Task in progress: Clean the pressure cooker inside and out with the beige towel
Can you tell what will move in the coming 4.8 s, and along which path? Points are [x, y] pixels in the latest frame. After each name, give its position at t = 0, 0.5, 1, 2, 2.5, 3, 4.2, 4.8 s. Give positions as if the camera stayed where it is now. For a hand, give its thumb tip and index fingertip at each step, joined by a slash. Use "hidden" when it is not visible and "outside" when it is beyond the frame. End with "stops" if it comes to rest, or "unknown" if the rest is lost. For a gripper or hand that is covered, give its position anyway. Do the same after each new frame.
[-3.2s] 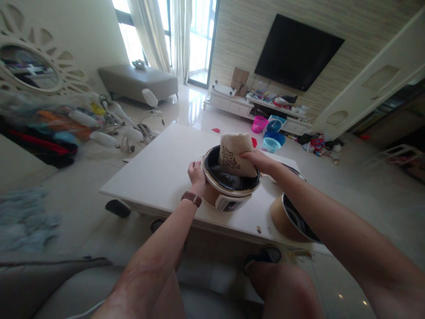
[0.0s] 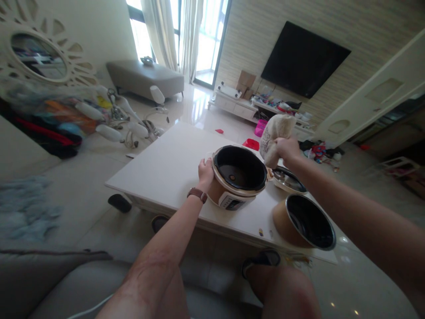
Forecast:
beige towel with printed pattern: hidden hidden hidden hidden [230, 173] [235, 164] [234, 166] [240, 178]

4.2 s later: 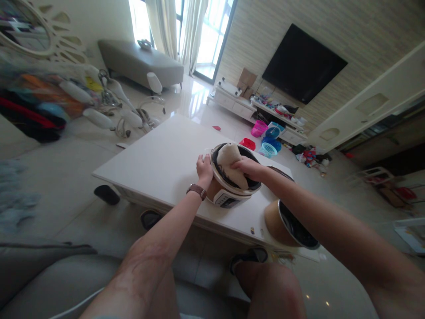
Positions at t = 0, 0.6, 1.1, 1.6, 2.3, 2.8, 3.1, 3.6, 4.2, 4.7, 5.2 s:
beige towel with printed pattern: [232, 165] [237, 177] [255, 150] [225, 152] [233, 155] [234, 166] [234, 173] [230, 164] [242, 171] [302, 166] [266, 210]
right hand: [229, 169]/[226, 163] [248, 184]/[243, 184] [253, 150]/[255, 143] [219, 164]/[215, 156] [236, 162]/[230, 164] unknown

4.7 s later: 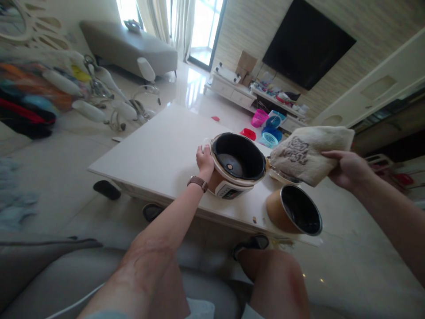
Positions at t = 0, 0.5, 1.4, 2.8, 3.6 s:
beige towel with printed pattern: [308, 153] [268, 199] [254, 202] stops
gold inner pot with black lining: [294, 211] [294, 211] [302, 210] [258, 129] [246, 148]
right hand: [318, 155]/[310, 147] [276, 192]/[272, 189] [284, 223]/[290, 226] [253, 162]/[271, 172] [238, 167]/[247, 170]

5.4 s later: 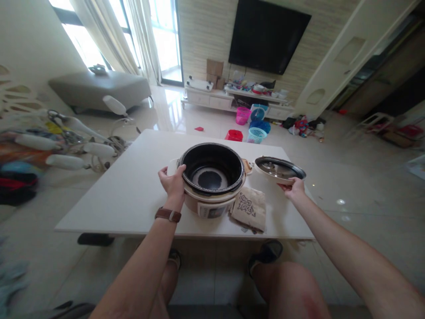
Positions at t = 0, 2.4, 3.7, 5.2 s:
cream and maroon pressure cooker lid: [280, 169] [278, 108] [206, 169] [208, 171]
left hand: [182, 165]/[167, 167] [173, 154]/[179, 152] [178, 166]/[178, 159] [182, 167]/[181, 158]
right hand: [287, 178]/[289, 176] [305, 92]/[303, 112] [204, 148]/[213, 144] [200, 147]/[211, 145]

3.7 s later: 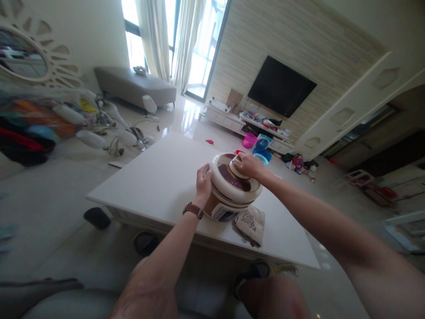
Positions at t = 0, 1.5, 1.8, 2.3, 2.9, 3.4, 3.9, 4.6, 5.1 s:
left hand: [210, 170]/[210, 165] [212, 171]/[212, 165] [212, 172]/[211, 165] [210, 172]/[210, 165] [210, 172]/[211, 165] [211, 172]/[211, 164] [211, 172]/[211, 164] [210, 171]/[209, 163] [209, 182]/[204, 175]

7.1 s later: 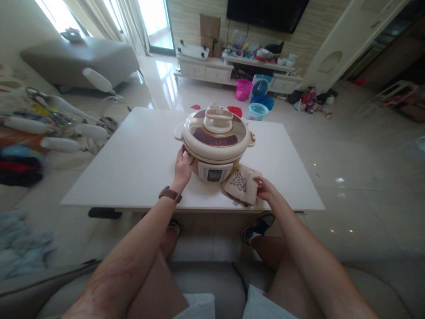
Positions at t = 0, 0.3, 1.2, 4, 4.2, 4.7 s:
beige towel with printed pattern: [242, 185] [242, 183] [243, 137] hidden [256, 143] [254, 152]
left hand: [188, 152]/[187, 144] [187, 151]/[187, 143] [190, 155]/[185, 152] [196, 150]/[190, 146] stops
right hand: [252, 179]/[255, 177] [251, 174]/[248, 172] [236, 151]/[244, 134] unknown

